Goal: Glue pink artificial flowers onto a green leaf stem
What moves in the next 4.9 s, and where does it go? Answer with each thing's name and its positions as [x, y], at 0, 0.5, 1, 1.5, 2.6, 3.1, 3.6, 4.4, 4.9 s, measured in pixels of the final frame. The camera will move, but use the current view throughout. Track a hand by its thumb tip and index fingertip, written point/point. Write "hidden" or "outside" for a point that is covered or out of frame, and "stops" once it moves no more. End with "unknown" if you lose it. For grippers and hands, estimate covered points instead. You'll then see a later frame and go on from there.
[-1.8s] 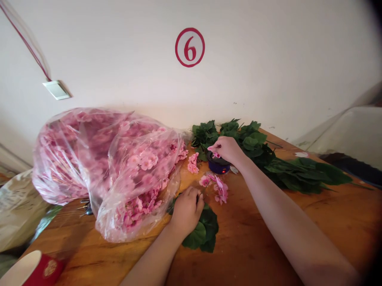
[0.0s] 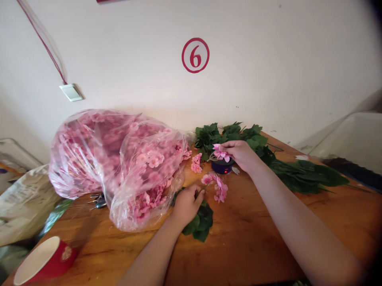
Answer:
pink artificial flower cluster: [220, 153] [225, 173] [224, 175] [225, 175] [222, 187] [220, 189] [219, 190] [226, 181] hidden
left hand: [203, 191]/[200, 197] [204, 192]/[202, 197] [204, 192]/[203, 196] [204, 192]/[203, 197] [207, 197]/[205, 204] [207, 197]/[205, 205] [208, 197]/[211, 202] [202, 196]/[201, 192] [200, 196]/[199, 198]
right hand: [218, 150]/[219, 148] [223, 170]/[223, 168] [223, 170]/[223, 169] [222, 171]/[223, 170] [223, 189]/[218, 192] [220, 192]/[216, 194] [222, 193]/[216, 197] [226, 188]/[223, 190] [210, 179]/[208, 171]

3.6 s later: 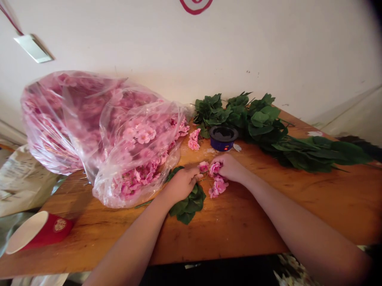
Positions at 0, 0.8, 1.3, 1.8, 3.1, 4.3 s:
green leaf stem with pink blossoms: [191, 196] [195, 189] [197, 191] [195, 192] [195, 195] [192, 193]
pink artificial flower cluster: [215, 168] [224, 159] hidden hidden hidden hidden
pink artificial flower cluster: [194, 139] [194, 139] [194, 139] [187, 144] [189, 165] [193, 164]
left hand: [202, 175]/[205, 180] [196, 174]/[195, 170] [194, 174]/[193, 176] [193, 174]/[194, 175] [192, 173]/[197, 164] [193, 168]/[195, 172]
right hand: [218, 172]/[211, 175] [223, 166]/[219, 168] [205, 157]/[204, 147] [178, 144]/[179, 142] [191, 174]/[181, 161] [198, 160]/[188, 167]

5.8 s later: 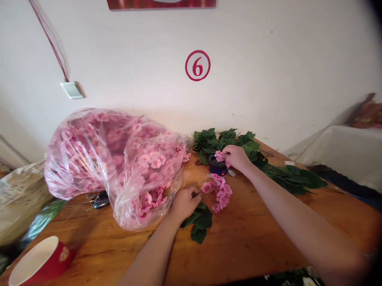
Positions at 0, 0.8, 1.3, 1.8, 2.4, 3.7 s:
pink artificial flower cluster: [221, 156] [222, 171] [217, 181] stops
right hand: [227, 155]/[222, 158] [221, 168]/[221, 167] [217, 179]/[217, 179] [217, 179]/[218, 179] [217, 180]/[219, 179] [214, 189]/[213, 181]

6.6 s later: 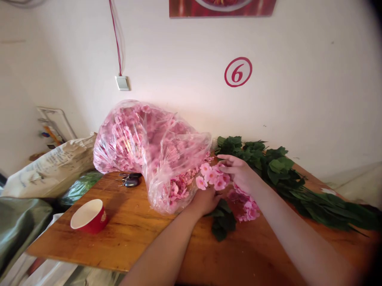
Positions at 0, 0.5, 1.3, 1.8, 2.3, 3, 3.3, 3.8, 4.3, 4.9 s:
pink artificial flower cluster: [212, 177] [220, 186] [225, 184] [230, 186] [227, 190] [223, 191] [227, 187] [250, 164] [244, 163] [254, 164]
left hand: [222, 196]/[222, 194] [218, 189]/[222, 186] [219, 192]/[224, 191] [220, 193]/[223, 196] [229, 203]/[227, 192] [221, 196]/[224, 195] [226, 196]/[223, 197] [227, 196]/[221, 200] [227, 196]/[221, 200] [218, 196]/[217, 201]
right hand: [220, 168]/[219, 157] [227, 179]/[227, 172] [218, 196]/[215, 180] [229, 193]/[222, 179] [228, 190]/[221, 187] [229, 193]/[220, 189] [233, 187]/[225, 187] [254, 165]/[249, 164] [249, 164]/[243, 165] [249, 164]/[251, 167]

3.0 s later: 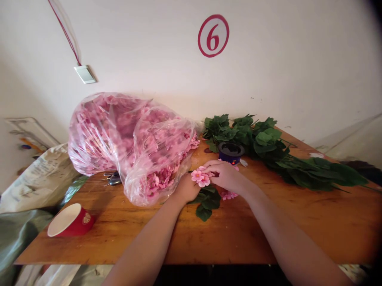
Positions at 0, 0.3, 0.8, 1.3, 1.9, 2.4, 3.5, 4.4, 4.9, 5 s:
green leaf stem with pink blossoms: [207, 197] [207, 196] [206, 196] [206, 196] [207, 196] [207, 194] [207, 195] [208, 189] [200, 177] [198, 175]
pink artificial flower cluster: [202, 176] [205, 171] [231, 143] [226, 143] [233, 143] [221, 168] [219, 173] [219, 162] hidden hidden
left hand: [204, 180]/[208, 179] [208, 180]/[207, 181] [209, 179]/[205, 184] [209, 179]/[205, 184] [201, 181]/[201, 185] [201, 184]/[203, 186] [205, 184]/[207, 185] [205, 179]/[204, 179] unknown
right hand: [210, 177]/[199, 175] [213, 170]/[204, 171] [236, 143]/[231, 143] [232, 143]/[227, 145] [229, 144]/[232, 146] [222, 169]/[222, 171] [217, 180]/[214, 179] [223, 166]/[219, 156] [213, 170]/[209, 173] [208, 176]/[203, 175]

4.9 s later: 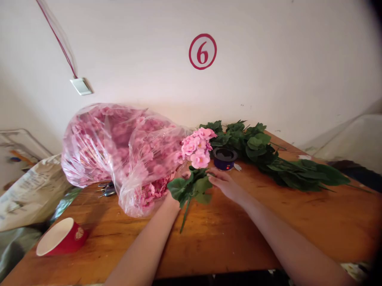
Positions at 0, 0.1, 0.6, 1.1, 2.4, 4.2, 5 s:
green leaf stem with pink blossoms: [195, 184] [194, 181] [197, 183] [201, 184] [200, 186] [202, 196] [201, 188]
right hand: [207, 177]/[204, 180] [203, 182]/[198, 181] [205, 185]/[205, 187] [204, 188]/[205, 188] [204, 186]/[206, 191] [164, 167]/[164, 162] [198, 174]/[196, 173]

